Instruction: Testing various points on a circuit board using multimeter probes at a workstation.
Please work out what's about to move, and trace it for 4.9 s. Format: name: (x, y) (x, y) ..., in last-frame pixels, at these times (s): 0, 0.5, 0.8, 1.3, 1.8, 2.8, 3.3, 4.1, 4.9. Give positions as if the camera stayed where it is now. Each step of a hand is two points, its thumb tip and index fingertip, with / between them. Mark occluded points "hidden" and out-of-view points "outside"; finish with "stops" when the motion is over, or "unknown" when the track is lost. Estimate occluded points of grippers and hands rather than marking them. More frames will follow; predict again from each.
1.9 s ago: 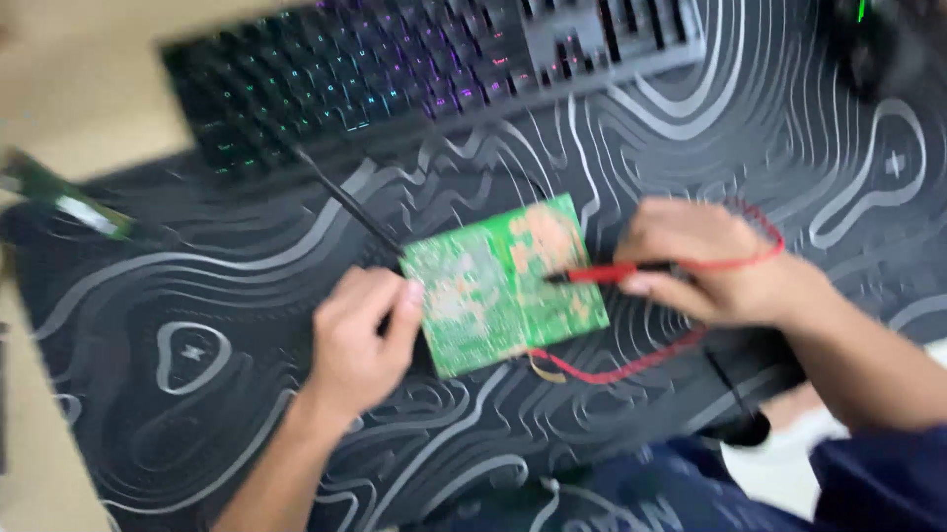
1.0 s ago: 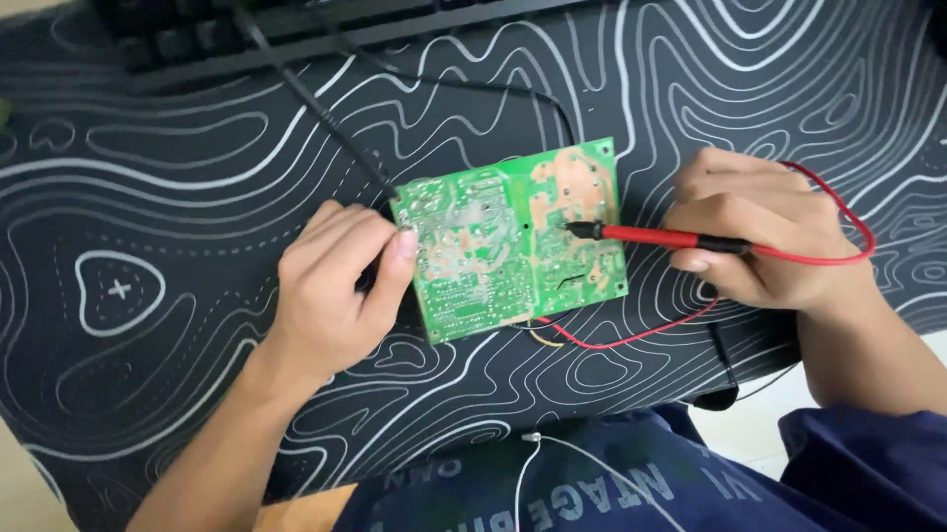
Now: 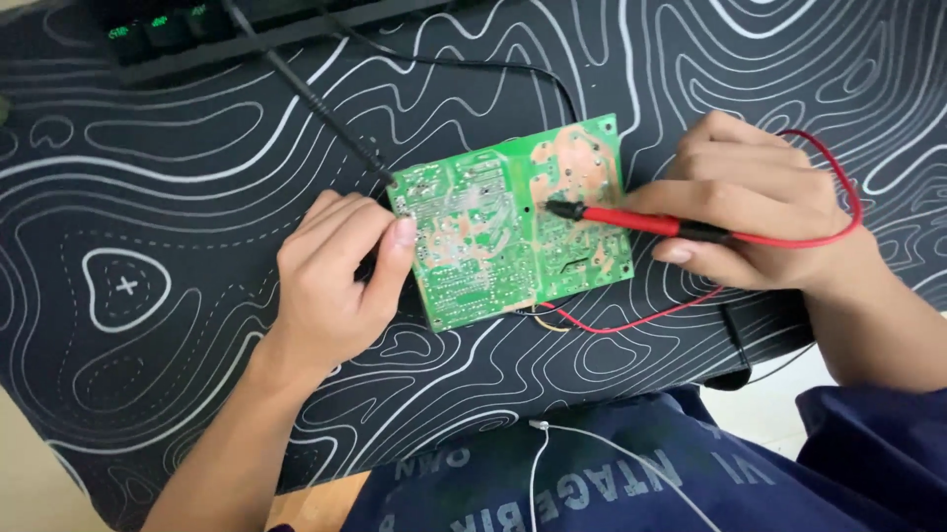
red multimeter probe: (636, 222) (628, 262) (636, 246) (639, 248) (646, 257) (603, 258) (603, 251) (657, 183) (626, 192)
right hand: (661, 248)/(629, 200) (646, 281)/(613, 248) (646, 268)/(624, 231) (646, 275)/(646, 254) (649, 283)/(654, 260) (643, 295)/(600, 246) (630, 282)/(609, 244) (682, 203)/(679, 182) (651, 217)/(650, 195)

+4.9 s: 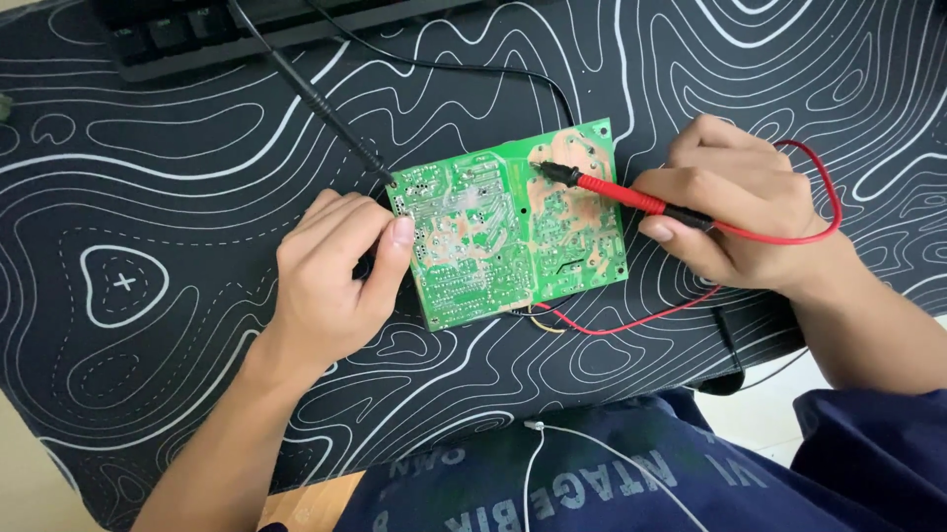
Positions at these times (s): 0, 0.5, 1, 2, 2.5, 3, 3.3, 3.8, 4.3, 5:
red multimeter probe: (621, 195) (585, 212) (506, 189) (522, 192) (533, 207) (542, 233) (544, 244) (531, 242) (555, 247) (547, 226)
left hand: (400, 221)/(386, 262) (400, 222)/(384, 264) (403, 223)/(384, 264) (398, 226)/(380, 267) (398, 229)/(384, 262) (400, 227)/(387, 264) (397, 229)/(380, 271) (417, 510)/(377, 467) outside (547, 232)/(521, 220)
right hand: (646, 220)/(645, 198) (606, 241)/(606, 215) (513, 202)/(511, 186) (541, 196)/(528, 201) (549, 217)/(544, 223) (545, 262)/(535, 226) (545, 271)/(546, 240) (524, 265)/(534, 240) (546, 269)/(555, 242) (612, 193)/(599, 197)

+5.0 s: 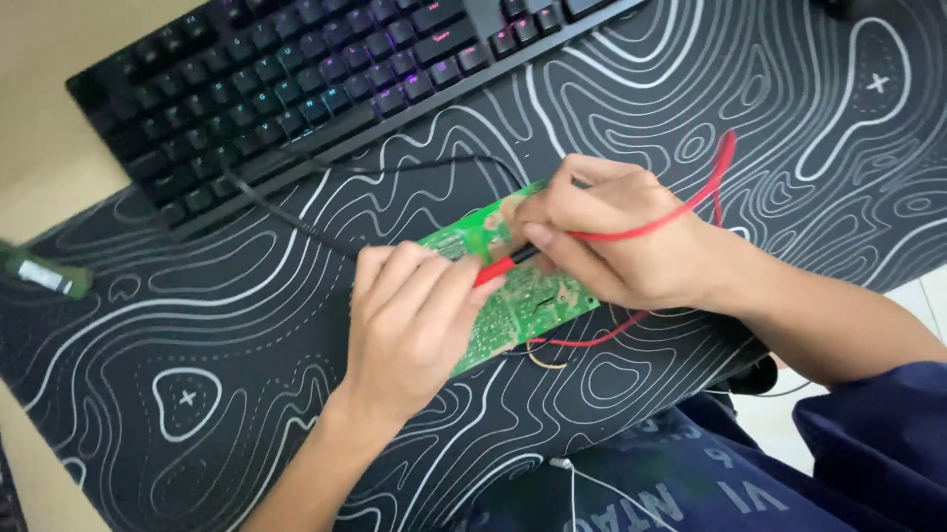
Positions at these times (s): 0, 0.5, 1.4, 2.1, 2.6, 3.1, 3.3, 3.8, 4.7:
red multimeter probe: (496, 269) (516, 287) (522, 279) (548, 305) (545, 306) (518, 288) (526, 272) (539, 240) (573, 203)
left hand: (500, 274)/(478, 269) (518, 286)/(495, 294) (378, 297)/(379, 353) (393, 289)/(377, 343) (394, 288)/(375, 344) (393, 287)/(383, 336) stops
right hand: (533, 232)/(530, 237) (594, 255)/(591, 242) (519, 300)/(506, 284) (537, 341)/(513, 314) (533, 349)/(515, 323) (513, 313)/(494, 297) (518, 292)/(503, 287) (535, 243)/(530, 248) (567, 194)/(564, 206)

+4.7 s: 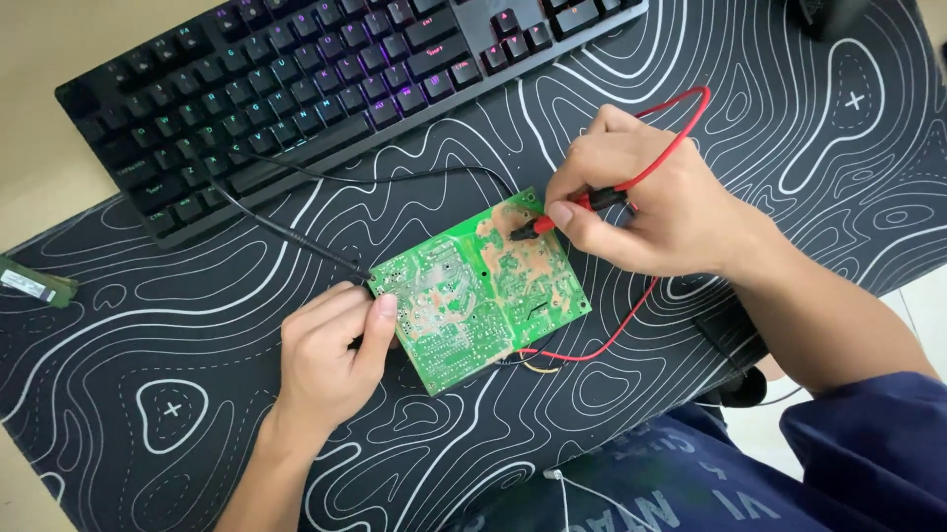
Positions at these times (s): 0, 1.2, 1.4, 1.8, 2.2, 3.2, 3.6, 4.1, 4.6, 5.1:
red multimeter probe: (562, 214) (562, 219) (541, 249) (514, 286) (517, 308) (451, 344) (447, 354) (452, 349) (456, 345) (458, 343)
black computer mouse: (832, 13) (832, 13) (832, 13) (832, 13) (832, 13) outside outside outside outside outside
left hand: (385, 299)/(371, 346) (385, 299)/(372, 347) (388, 300)/(373, 349) (387, 298)/(365, 350) (429, 331)/(399, 310) (490, 328)/(479, 320) (482, 333)/(474, 318) stops
right hand: (556, 206)/(554, 217) (550, 216)/(547, 225) (531, 254)/(532, 257) (505, 299)/(496, 293) (495, 326)/(498, 304) outside outside outside stops

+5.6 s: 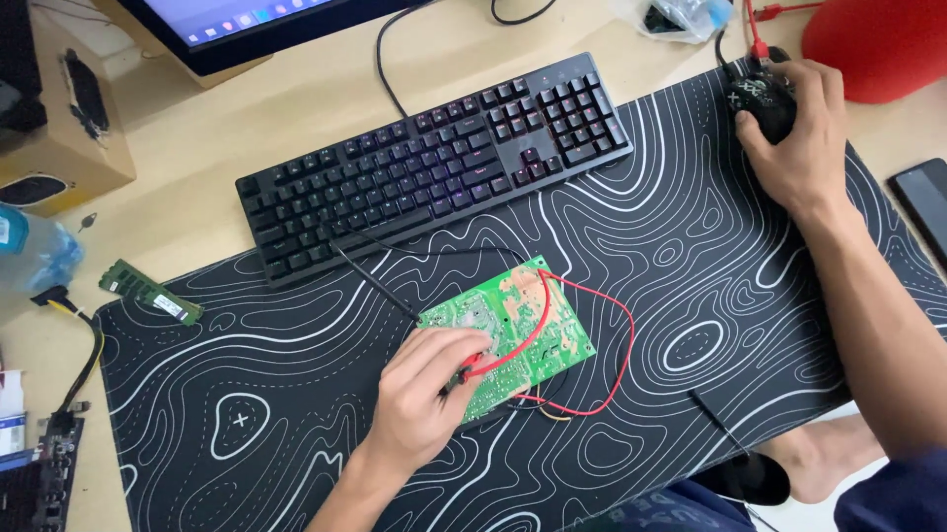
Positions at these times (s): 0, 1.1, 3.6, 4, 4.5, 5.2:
red multimeter probe: (469, 364) (472, 354) (548, 324) (540, 313) (557, 293) (564, 293)
left hand: (484, 360)/(488, 351) (494, 351)/(490, 344) (132, 326)/(18, 288) (414, 292)/(376, 272) (425, 300)/(427, 311) (429, 301)/(429, 325)
right hand: (747, 116)/(775, 70) (749, 127)/(755, 106) (525, 343)/(521, 334) (527, 330)/(512, 321) (545, 307)/(534, 299) (551, 302)/(539, 295)

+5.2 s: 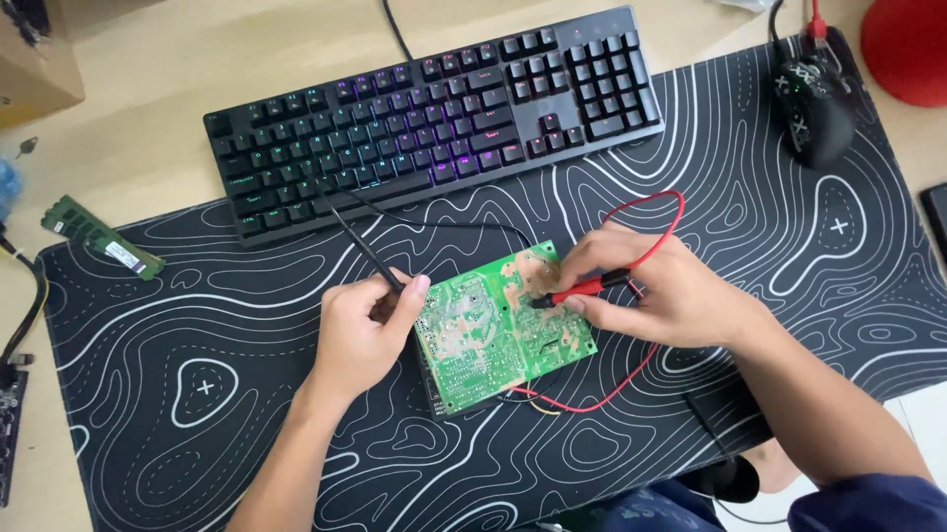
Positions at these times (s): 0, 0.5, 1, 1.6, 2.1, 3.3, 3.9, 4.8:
red multimeter probe: (579, 291) (559, 338) (563, 346) (564, 351) (562, 350) (579, 309) (592, 295) (589, 297)
black multimeter probe: (377, 262) (375, 262) (376, 263) (375, 262) (374, 260) (375, 266) (376, 267) (411, 250)
left hand: (425, 280)/(422, 304) (424, 280)/(421, 303) (424, 282)/(421, 303) (424, 281)/(422, 303) (424, 280)/(422, 301) (424, 282)/(421, 305) (420, 287)/(410, 321) (403, 297)/(417, 300)
right hand: (564, 300)/(550, 290) (530, 353)/(520, 346) (535, 360)/(525, 360) (534, 364)/(524, 365) (533, 364)/(522, 362) (551, 323)/(543, 314) (564, 306)/(559, 300) (569, 309)/(552, 300)

